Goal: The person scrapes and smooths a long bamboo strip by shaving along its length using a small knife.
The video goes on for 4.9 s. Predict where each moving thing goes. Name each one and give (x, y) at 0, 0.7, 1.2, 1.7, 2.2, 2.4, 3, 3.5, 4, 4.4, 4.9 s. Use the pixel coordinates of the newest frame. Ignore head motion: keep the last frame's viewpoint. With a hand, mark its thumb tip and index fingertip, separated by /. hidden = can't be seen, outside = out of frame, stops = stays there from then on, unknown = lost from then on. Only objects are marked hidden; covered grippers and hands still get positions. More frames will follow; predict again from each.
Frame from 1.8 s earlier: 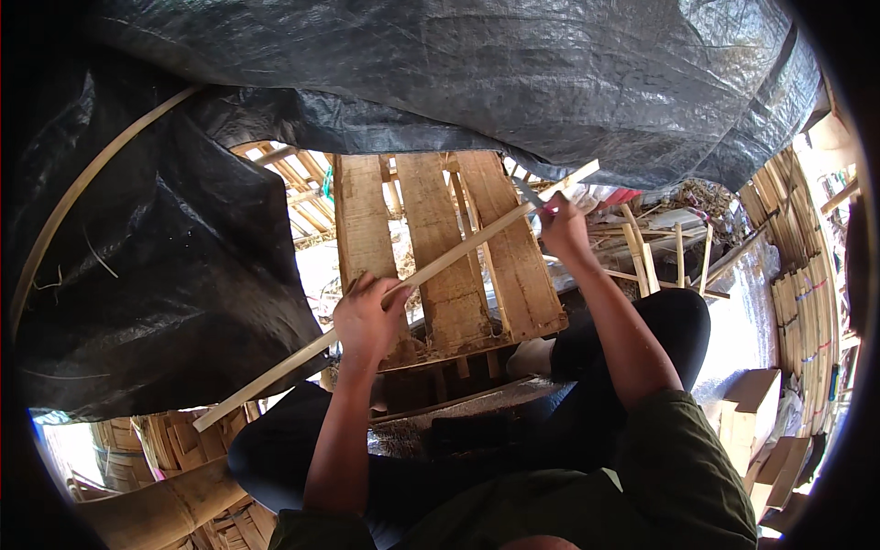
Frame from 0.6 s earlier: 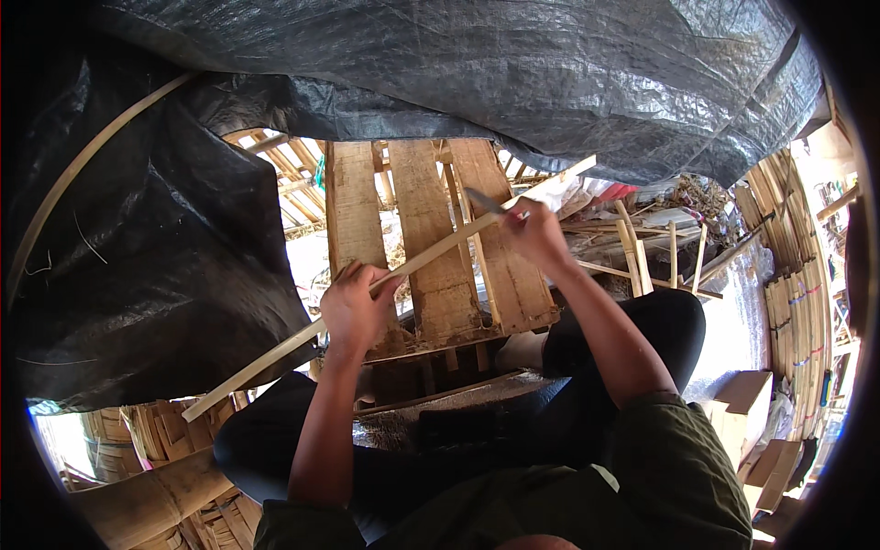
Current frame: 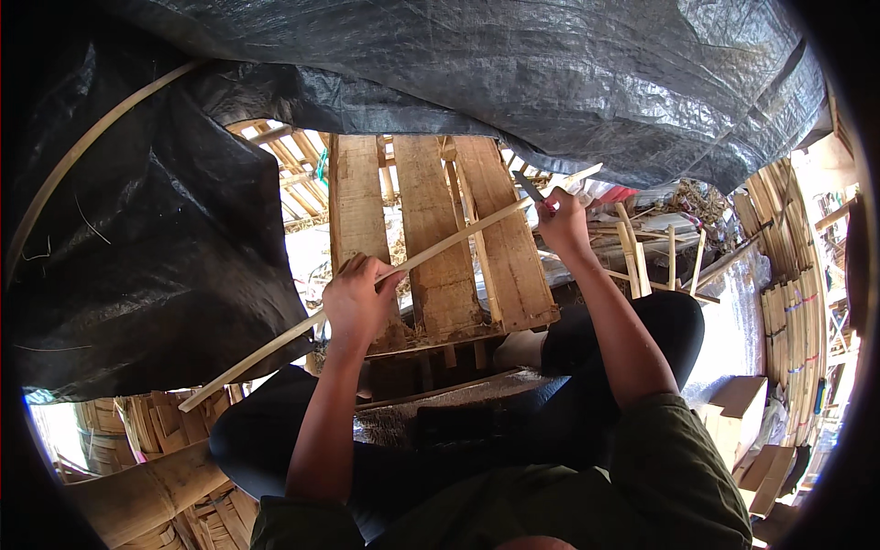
small knife with pink handle: (540, 199) (512, 218) (546, 202) (561, 201) (554, 210) (555, 216) (554, 213) (533, 215) (513, 218) (492, 232) (484, 278)
right hand: (539, 204)/(548, 207) (506, 225)/(520, 216) (532, 206)/(539, 196) (556, 195)/(558, 216) (548, 200)/(550, 224) (547, 204)/(549, 230) (544, 200)/(544, 221) (540, 200)/(543, 226) (518, 215)/(528, 232) (490, 231)/(496, 238) (498, 271)/(490, 256)

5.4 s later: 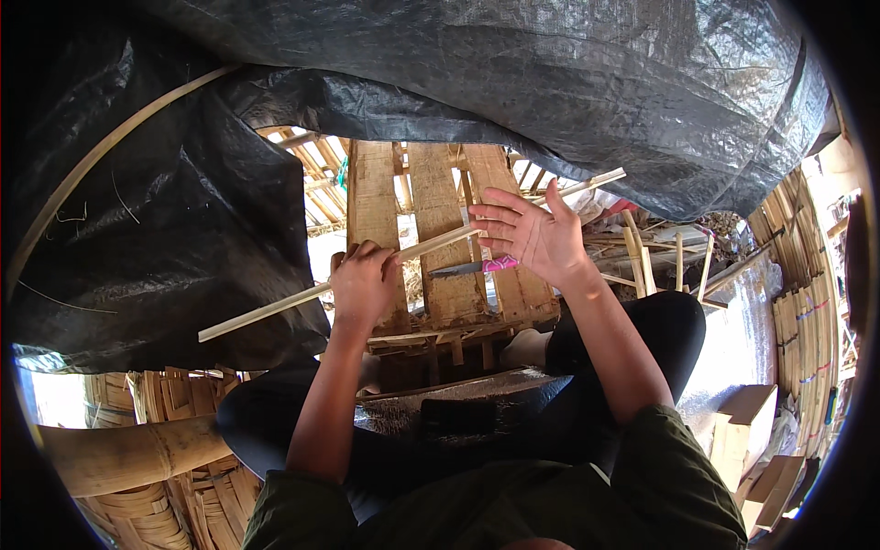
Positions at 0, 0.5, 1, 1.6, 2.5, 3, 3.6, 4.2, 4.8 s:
long flat bamboo strip: (411, 252) (400, 249) (400, 249) (400, 249) (408, 259) (414, 242) (415, 265) (429, 266) (430, 263)
small knife with pink handle: (481, 267) (481, 267) (481, 267) (481, 267) (502, 233) (528, 189) (523, 203) (539, 215) (549, 209)
left hand: (392, 265)/(392, 252) (494, 324)/(486, 248) (457, 333)/(498, 235) (300, 240)/(361, 189) (392, 270)/(386, 261) (375, 269)/(375, 265) (382, 286)/(370, 277) (406, 280)/(404, 269) (416, 272)/(408, 269)
right hand: (550, 179)/(484, 196) (523, 197)/(476, 189) (550, 191)/(479, 180) (485, 236)/(496, 218) (508, 241)/(516, 229) (535, 205)/(531, 202) (525, 210)/(522, 218) (545, 220)/(549, 214) (552, 216)/(561, 219)

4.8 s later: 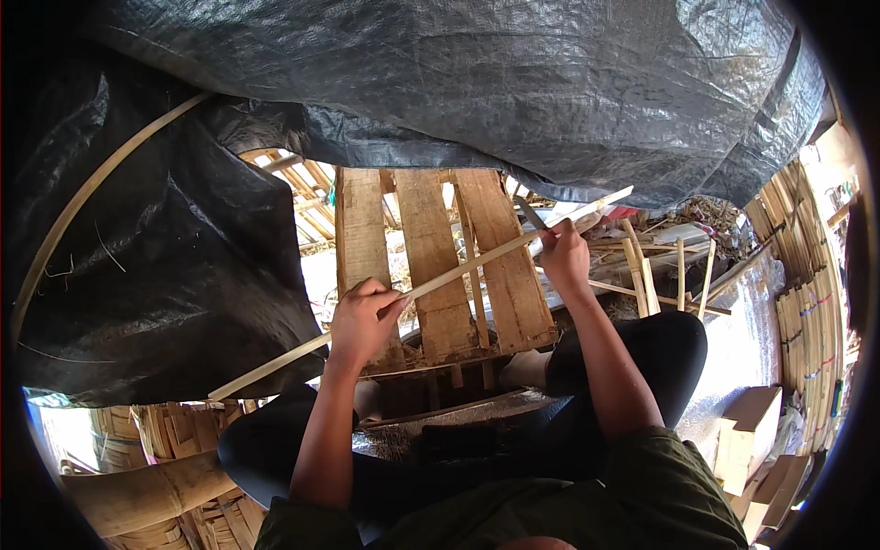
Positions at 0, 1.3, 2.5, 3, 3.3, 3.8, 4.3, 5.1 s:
small knife with pink handle: (540, 225) (556, 230) (550, 231) (516, 243) (507, 251) (528, 232) (528, 232) (520, 246)
right hand: (544, 232)/(554, 234) (558, 230)/(562, 234) (547, 233)/(549, 233) (532, 240)/(532, 241) (517, 248)/(518, 251) (534, 231)/(536, 227) (533, 233)/(536, 233) (527, 246)/(533, 248)

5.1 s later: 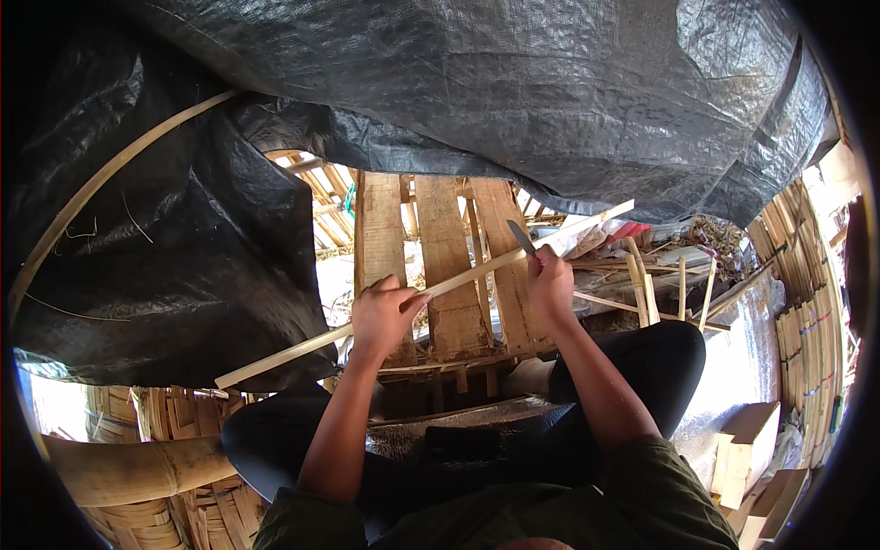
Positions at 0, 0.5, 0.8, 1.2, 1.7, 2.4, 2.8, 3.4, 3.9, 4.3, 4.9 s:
small knife with pink handle: (529, 249) (525, 249) (521, 250) (537, 243) (510, 257) (513, 250) (505, 255) (539, 246) (545, 244) (516, 253) (536, 243)
left hand: (428, 299)/(415, 296) (429, 298)/(415, 295) (428, 299)/(414, 298) (429, 298)/(416, 295) (429, 298)/(417, 293) (429, 296)/(416, 295) (409, 301)/(399, 295) (414, 300)/(405, 296) stops
right hand: (535, 255)/(540, 257) (533, 254)/(539, 258) (530, 253)/(535, 258) (537, 248)/(539, 252) (520, 258)/(526, 264) (516, 258)/(526, 250) (509, 265)/(518, 256) (544, 242)/(554, 260) (536, 242)/(552, 259) (524, 247)/(538, 270) (542, 240)/(552, 261)

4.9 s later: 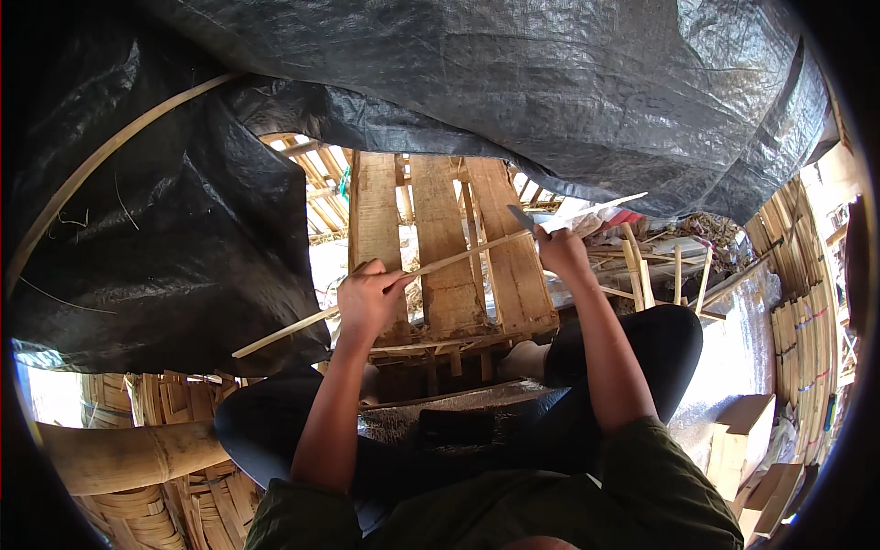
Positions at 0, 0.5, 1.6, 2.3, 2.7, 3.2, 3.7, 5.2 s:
small knife with pink handle: (533, 227) (526, 236) (512, 227) (551, 225) (527, 226) (524, 230) (538, 226) (497, 243)
left hand: (414, 280)/(404, 275) (413, 277)/(404, 274) (398, 303)/(388, 303) (411, 284)/(403, 279) (412, 280)/(403, 279) (416, 280)/(407, 280) stops
right hand: (540, 224)/(549, 246) (534, 229)/(543, 251) (516, 239)/(523, 234) (546, 224)/(553, 240) (536, 227)/(543, 246) (531, 231)/(540, 251) (533, 229)/(542, 252) (512, 247)/(516, 268)

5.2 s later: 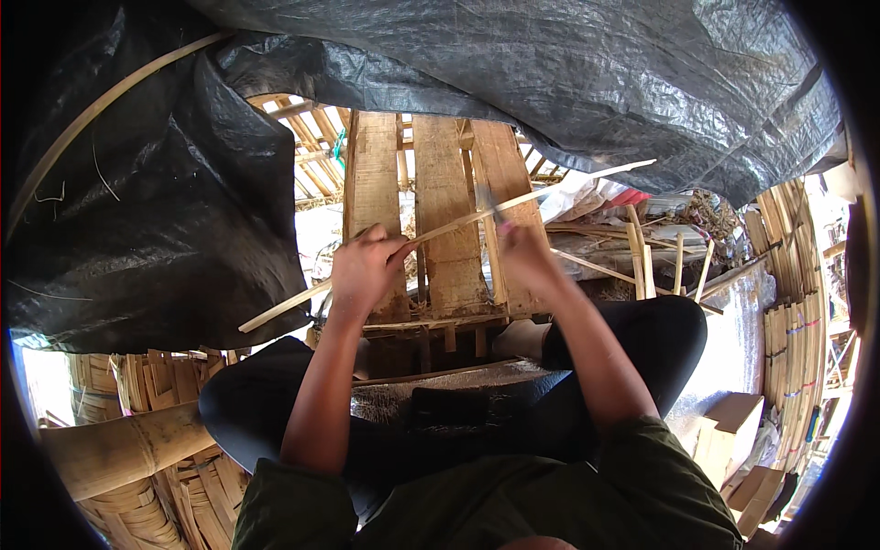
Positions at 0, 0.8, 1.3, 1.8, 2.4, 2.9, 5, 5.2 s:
small knife with pink handle: (496, 213) (516, 200) (474, 225) (478, 222) (506, 211) (550, 193) (585, 189) (574, 193)
right hand: (513, 218)/(515, 240) (502, 217)/(503, 239) (487, 230)/(491, 248) (488, 224)/(492, 243) (528, 208)/(529, 230) (551, 194)/(553, 211) (562, 197)/(573, 213) (554, 197)/(564, 220)

